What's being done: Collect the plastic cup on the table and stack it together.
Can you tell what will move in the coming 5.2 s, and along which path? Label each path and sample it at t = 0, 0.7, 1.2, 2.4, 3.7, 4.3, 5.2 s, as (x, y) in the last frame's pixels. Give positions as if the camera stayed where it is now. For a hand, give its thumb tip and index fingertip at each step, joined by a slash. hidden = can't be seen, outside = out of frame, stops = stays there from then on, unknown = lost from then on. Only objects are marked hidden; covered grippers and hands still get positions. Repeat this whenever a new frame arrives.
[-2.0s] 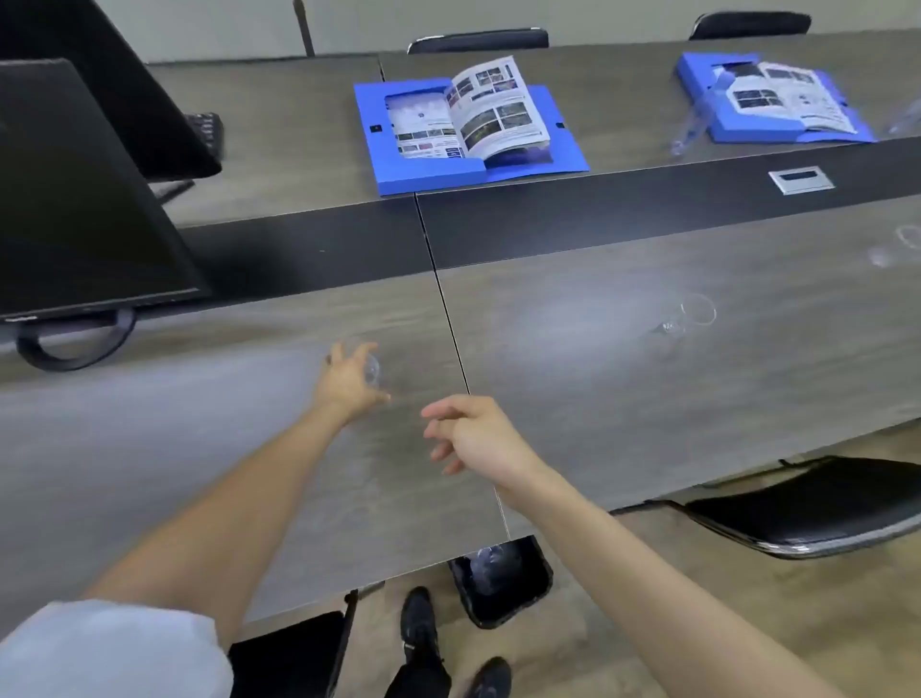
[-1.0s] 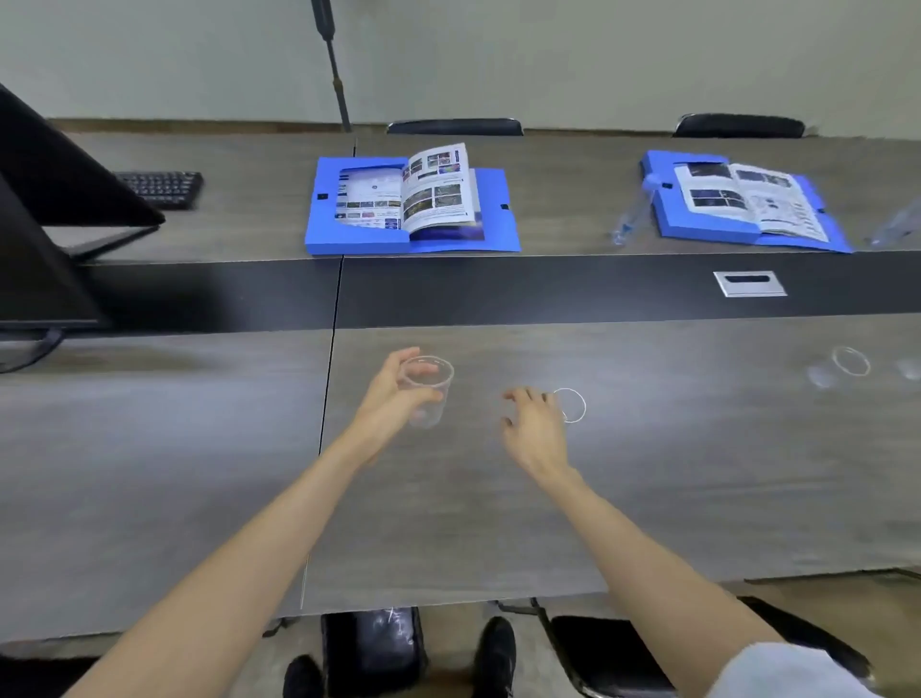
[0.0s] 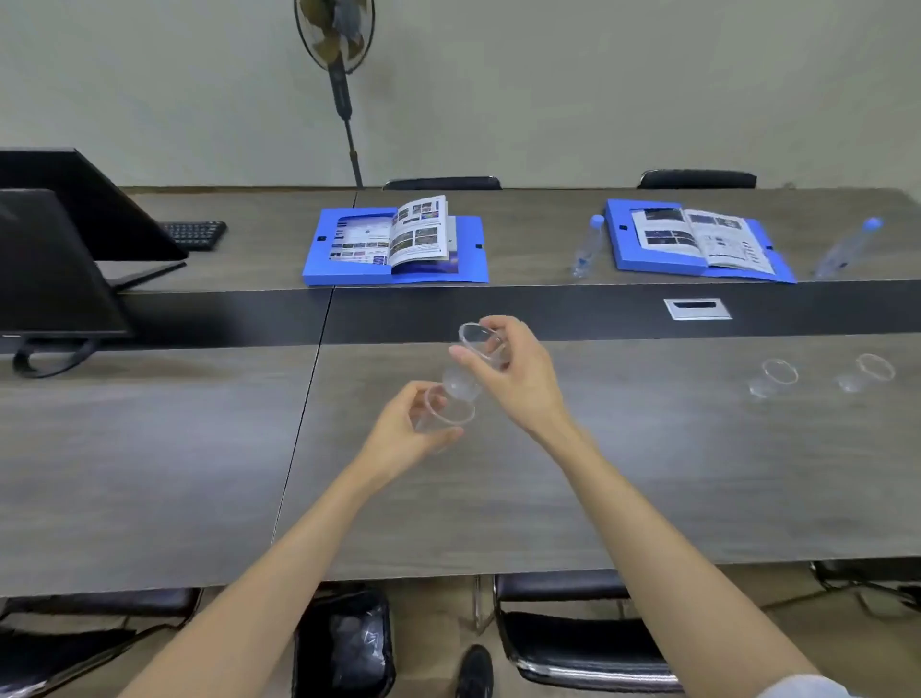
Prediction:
clear plastic cup: (443, 416) (728, 458) outside (822, 362) outside outside outside
clear plastic cup: (473, 360) (723, 436) outside (807, 355) hidden hidden hidden
clear plastic cup: (773, 379) (773, 379) (773, 379) (765, 382) outside outside hidden
clear plastic cup: (866, 374) (866, 374) (866, 374) (866, 374) hidden (855, 369) outside
left hand: (457, 436)/(446, 397) (756, 490)/(729, 427) outside (847, 366)/(805, 347) outside outside outside
right hand: (455, 347)/(478, 326) (914, 450)/(859, 392) outside (785, 387)/(761, 368) outside (893, 380)/(866, 355) outside

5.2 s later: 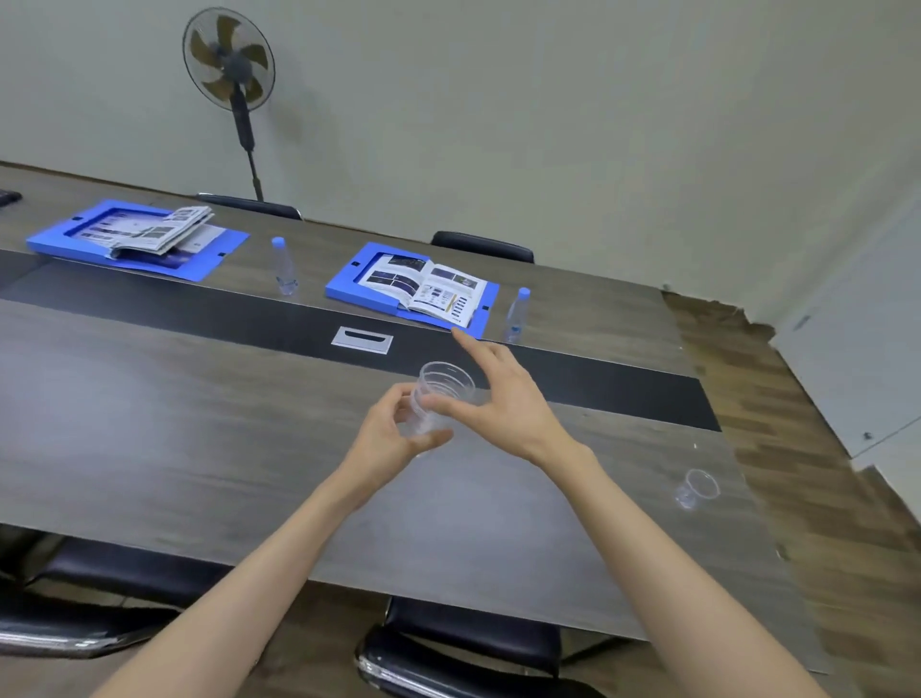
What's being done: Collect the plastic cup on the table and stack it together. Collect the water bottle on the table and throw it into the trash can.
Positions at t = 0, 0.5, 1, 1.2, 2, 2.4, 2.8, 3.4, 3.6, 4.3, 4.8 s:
clear plastic cup: (432, 414) (569, 420) (648, 426) (647, 427) (618, 419) (589, 399) (549, 348) (513, 338) (514, 340) (440, 427) outside
clear plastic cup: (443, 391) (571, 402) (644, 415) (641, 416) hidden hidden hidden hidden hidden hidden hidden
clear plastic cup: (696, 489) (696, 489) (696, 489) (681, 485) (648, 387) (589, 381) (548, 337) hidden hidden hidden hidden
clear water bottle with blue cap: (517, 315) (517, 315) (517, 315) (517, 315) (517, 315) (517, 315) (517, 315) (513, 319) (513, 325) (487, 420) (317, 634)
left hand: (449, 436)/(435, 402) (586, 437)/(568, 405) (667, 442)/(643, 416) (666, 443)/(643, 418) (640, 434)/(617, 405) (609, 419)/(583, 391) (568, 361)/(545, 343) (530, 348)/(509, 335) (530, 351)/(509, 338) (471, 440)/(428, 416) outside
right hand: (426, 397)/(453, 328) (647, 404)/(644, 399) (691, 489)/(694, 462) (689, 492)/(684, 470) (647, 388)/(642, 339) (637, 338)/(620, 357) (573, 291)/(565, 308) (524, 301)/(519, 294) (520, 307)/(521, 303) (484, 363)/(478, 363) (194, 653)/(175, 635)

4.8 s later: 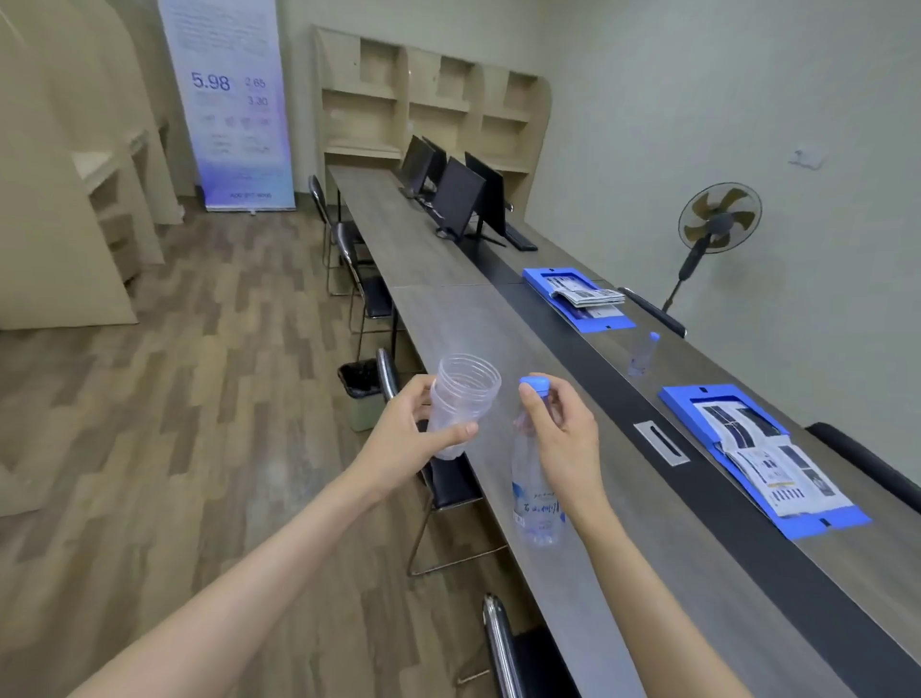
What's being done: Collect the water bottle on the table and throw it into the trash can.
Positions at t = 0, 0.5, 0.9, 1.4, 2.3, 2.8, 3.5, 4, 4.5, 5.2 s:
clear plastic cup: (459, 407) (441, 321) (474, 302) (524, 270) (592, 299) (581, 295) (401, 235) (319, 222) (327, 257) (343, 333)
clear water bottle with blue cap: (642, 357) (642, 357) (642, 357) (642, 357) (642, 357) (609, 340) (417, 276) (344, 265) (352, 305) (358, 332)
clear water bottle with blue cap: (535, 466) (497, 384) (514, 359) (565, 350) (644, 377) (621, 361) (445, 297) (379, 282) (370, 327) (371, 379)
left hand: (476, 429)/(459, 388) (452, 336)/(442, 310) (482, 311)/(475, 296) (527, 271)/(528, 272) (596, 302)/(594, 300) (586, 297)/(580, 296) (406, 236)/(404, 236) (325, 223)/(319, 218) (332, 260)/(325, 257) (347, 336)/(342, 331)
right hand: (525, 388)/(521, 382) (491, 321)/(488, 324) (513, 302)/(514, 302) (569, 302)/(570, 301) (644, 335)/(651, 325) (625, 324)/(622, 321) (425, 255)/(430, 249) (347, 244)/(351, 239) (361, 294)/(361, 294) (378, 351)/(379, 359)

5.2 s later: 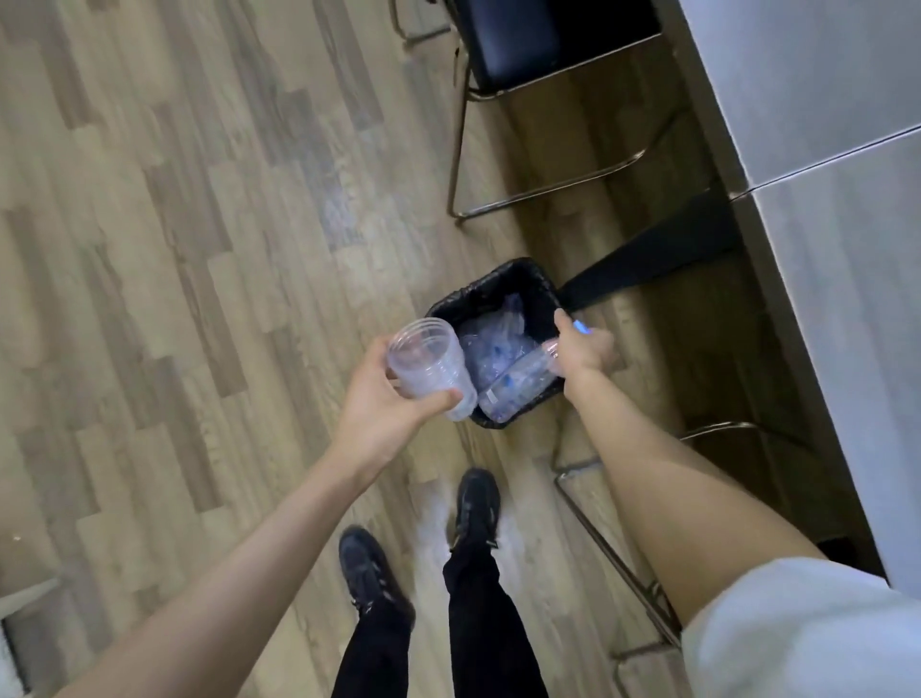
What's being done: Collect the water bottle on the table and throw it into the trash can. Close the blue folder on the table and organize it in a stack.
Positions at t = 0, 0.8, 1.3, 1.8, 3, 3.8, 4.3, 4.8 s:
left hand: (456, 397)/(424, 349) (464, 359)/(453, 351) (508, 596)/(538, 631) unknown
right hand: (553, 310)/(555, 334) (532, 353)/(519, 370) (754, 676)/(653, 628) unknown

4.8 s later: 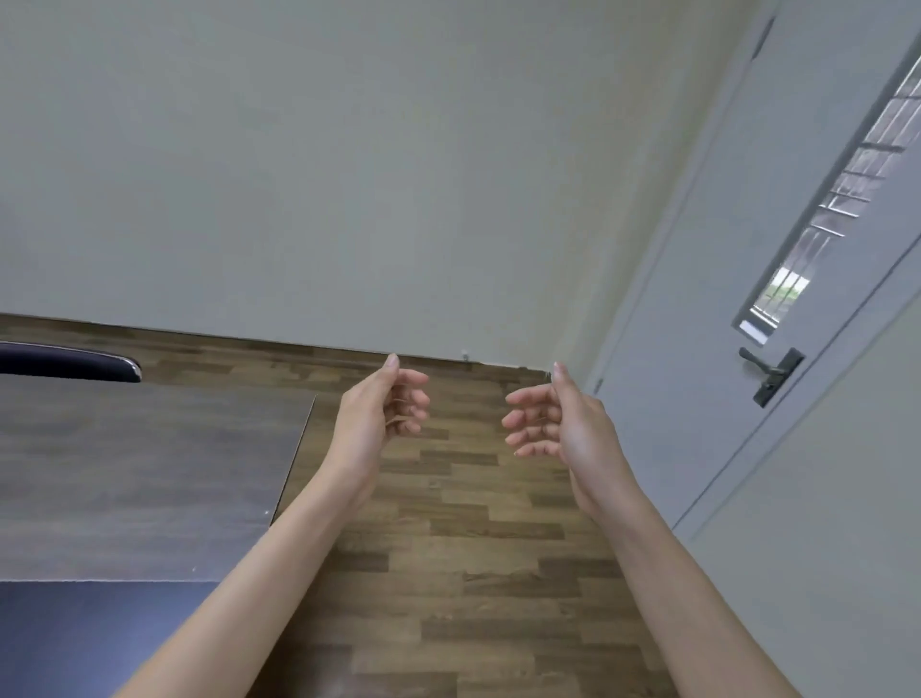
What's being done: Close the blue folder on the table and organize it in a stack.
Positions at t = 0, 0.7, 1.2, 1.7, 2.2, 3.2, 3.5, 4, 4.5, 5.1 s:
left hand: (394, 359)/(426, 384) (348, 213)/(367, 226) (290, 175)/(308, 185) (196, 152)/(214, 163) (76, 174)/(94, 182) outside outside outside outside outside
right hand: (557, 367)/(508, 407) (431, 204)/(415, 233) (346, 164)/(338, 188) (239, 146)/(239, 166) (101, 160)/(117, 177) outside outside outside outside outside

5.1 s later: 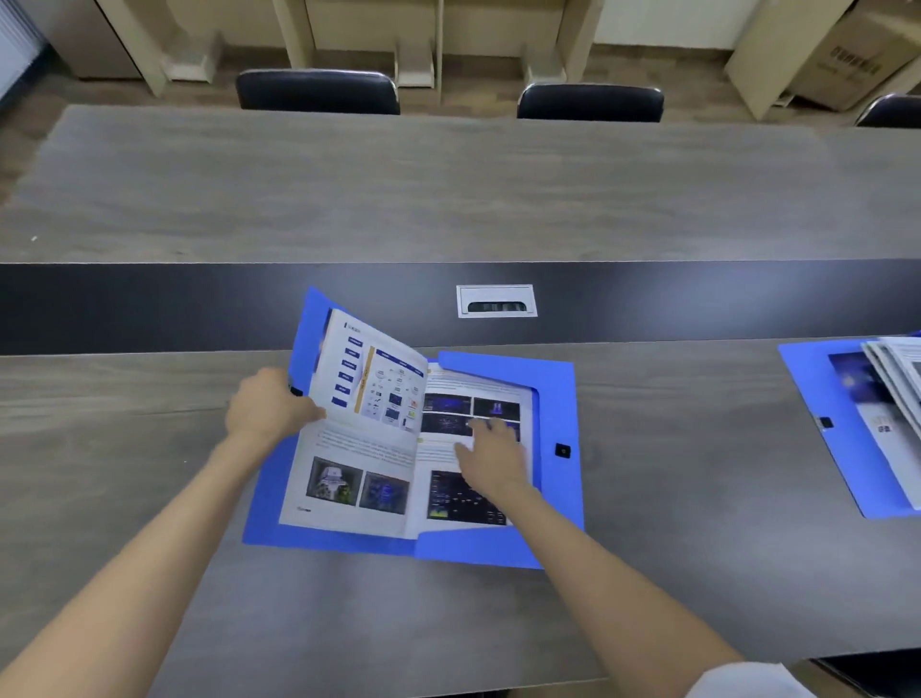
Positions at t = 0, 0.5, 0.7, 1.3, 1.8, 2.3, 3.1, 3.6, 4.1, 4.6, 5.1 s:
blue box folder with booklet: (424, 449) (464, 455) (472, 452) (486, 466) (530, 455) (755, 552) outside (917, 429) outside stops
blue box folder with booklet: (863, 417) (863, 417) (863, 417) (863, 417) (863, 417) (863, 417) (863, 417) (863, 417) outside outside outside
left hand: (318, 415)/(295, 414) (499, 438)/(482, 423) (528, 428)/(504, 424) (459, 461)/(430, 409) (484, 428)/(469, 415) (671, 502)/(640, 486) (795, 466)/(748, 462) (745, 429)/(699, 428) (910, 444)/(869, 434) (909, 426)/(883, 436) outside
right hand: (459, 445)/(475, 421) (523, 453)/(550, 443) (539, 416)/(526, 455) (542, 474)/(557, 491) (582, 450)/(577, 447) (776, 548)/(771, 537) (897, 532)/(880, 519) (857, 467)/(833, 457) outside outside outside

